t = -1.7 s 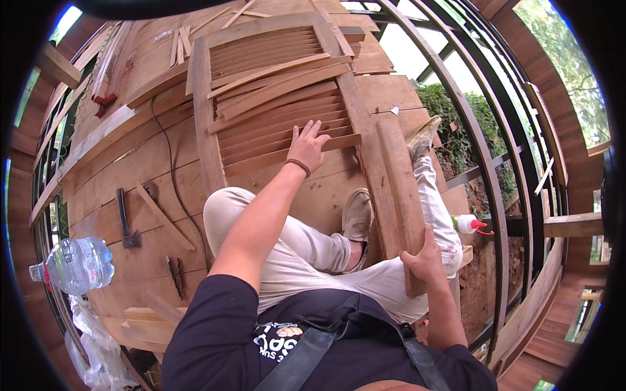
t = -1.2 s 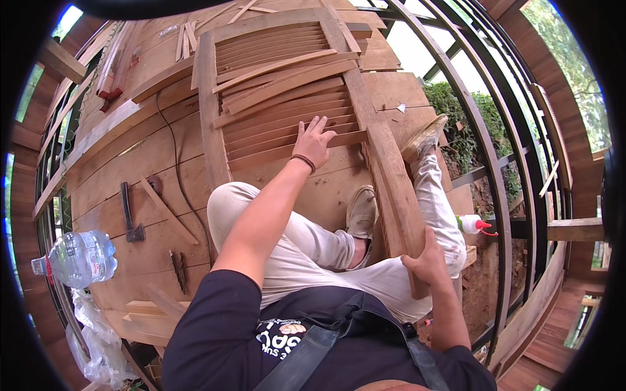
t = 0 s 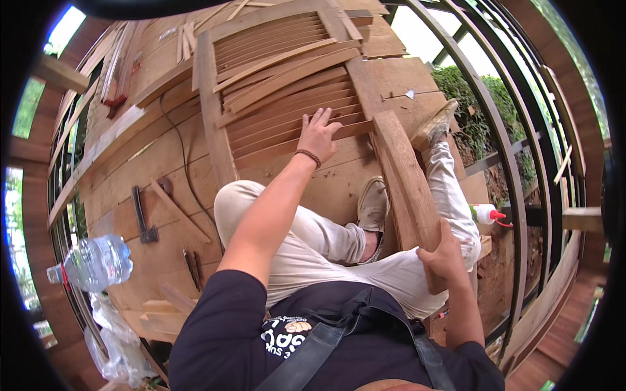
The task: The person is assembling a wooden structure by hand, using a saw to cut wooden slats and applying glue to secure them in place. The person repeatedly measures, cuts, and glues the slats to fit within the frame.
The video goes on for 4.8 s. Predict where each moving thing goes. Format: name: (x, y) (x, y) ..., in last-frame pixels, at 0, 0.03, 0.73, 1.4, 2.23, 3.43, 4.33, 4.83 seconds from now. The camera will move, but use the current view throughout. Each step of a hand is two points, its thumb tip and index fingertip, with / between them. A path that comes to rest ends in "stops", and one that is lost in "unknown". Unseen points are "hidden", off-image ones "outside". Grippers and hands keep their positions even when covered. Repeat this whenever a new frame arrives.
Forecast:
thick wooden block: (413, 195) (415, 194) (417, 187) (415, 187) (445, 186) (403, 79) stops
hand saw: hidden hidden hidden hidden (397, 131) hidden hidden (392, 101)
left hand: (331, 140)/(339, 124) (330, 140)/(339, 125) (325, 141)/(336, 124) (325, 139)/(334, 124) (329, 138)/(333, 125) (345, 117)/(346, 115) (309, 93)/(302, 86) (339, 120)/(339, 114)
right hand: (425, 245)/(445, 216) (425, 245)/(445, 216) (419, 244)/(443, 214) (418, 244)/(441, 211) (428, 234)/(456, 213) (400, 108)/(419, 94) (390, 151)/(384, 142) (406, 128)/(403, 116)

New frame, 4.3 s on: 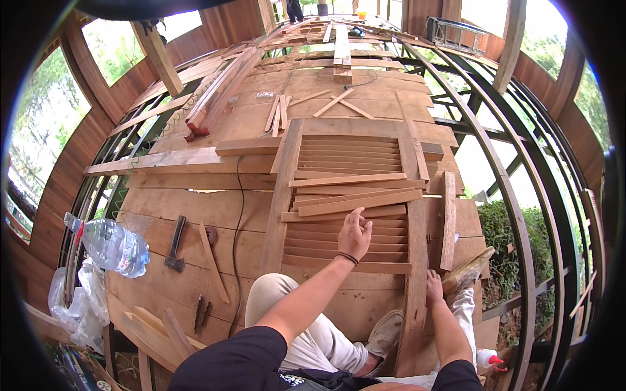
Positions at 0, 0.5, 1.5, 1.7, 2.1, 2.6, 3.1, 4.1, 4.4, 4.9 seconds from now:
hand saw: hidden (436, 245) (449, 316) (456, 289) (422, 303) (418, 312) stops
left hand: (368, 222)/(364, 213) (385, 255)/(387, 249) (403, 252)/(392, 255) (405, 253)/(394, 257) (403, 253)/(391, 256) (404, 252)/(392, 254) (403, 251)/(390, 254) (410, 256)/(400, 258) (408, 256)/(398, 259) (407, 263)/(397, 257)
right hand: (420, 287)/(417, 278) (440, 271)/(441, 260) (433, 380)/(429, 360) (420, 359)/(430, 343) (408, 350)/(417, 343) (405, 356)/(414, 347) (406, 358)/(415, 349) (412, 357)/(418, 349) (407, 362)/(413, 355) (410, 363)/(416, 356)

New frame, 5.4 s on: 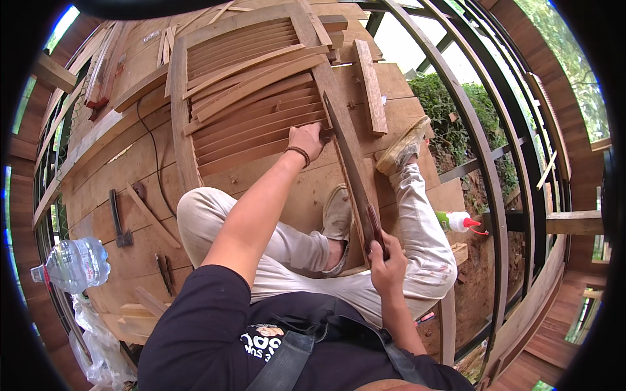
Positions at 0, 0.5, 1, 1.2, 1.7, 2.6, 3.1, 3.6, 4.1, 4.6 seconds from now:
hand saw: (356, 180) (359, 187) (357, 185) (346, 149) (347, 151) (351, 164) (361, 181) (356, 179) (366, 196) (357, 172)
left hand: (329, 138)/(320, 132) (331, 137)/(321, 134) (331, 136)/(320, 132) (332, 137)/(320, 135) (327, 133)/(319, 127) (324, 137)/(322, 136) (311, 132)/(308, 131) (308, 128)/(307, 125) (318, 126)/(314, 125) (322, 134)/(318, 128)
right hand: (375, 243)/(379, 233) (379, 248)/(381, 238) (378, 249)/(382, 238) (365, 211)/(369, 201) (367, 210)/(371, 200) (370, 228)/(374, 218) (364, 229)/(370, 216) (353, 232)/(357, 222) (372, 251)/(378, 239) (366, 225)/(371, 215)

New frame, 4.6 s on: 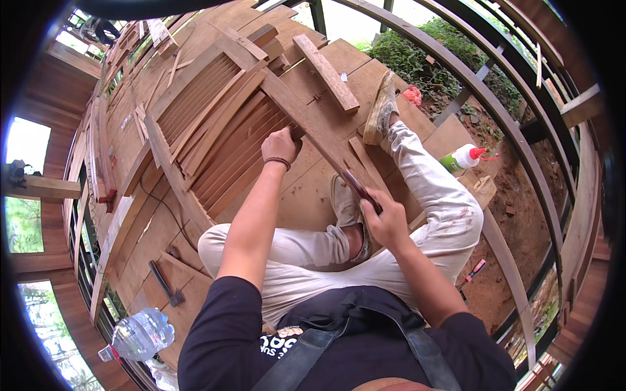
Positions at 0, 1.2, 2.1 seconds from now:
hand saw: (331, 158) (314, 90) (300, 91)
left hand: (297, 138)/(293, 134) (290, 160)/(284, 142) (294, 141)/(283, 130)
right hand: (366, 203)/(368, 191) (337, 123)/(335, 108) (320, 146)/(327, 122)

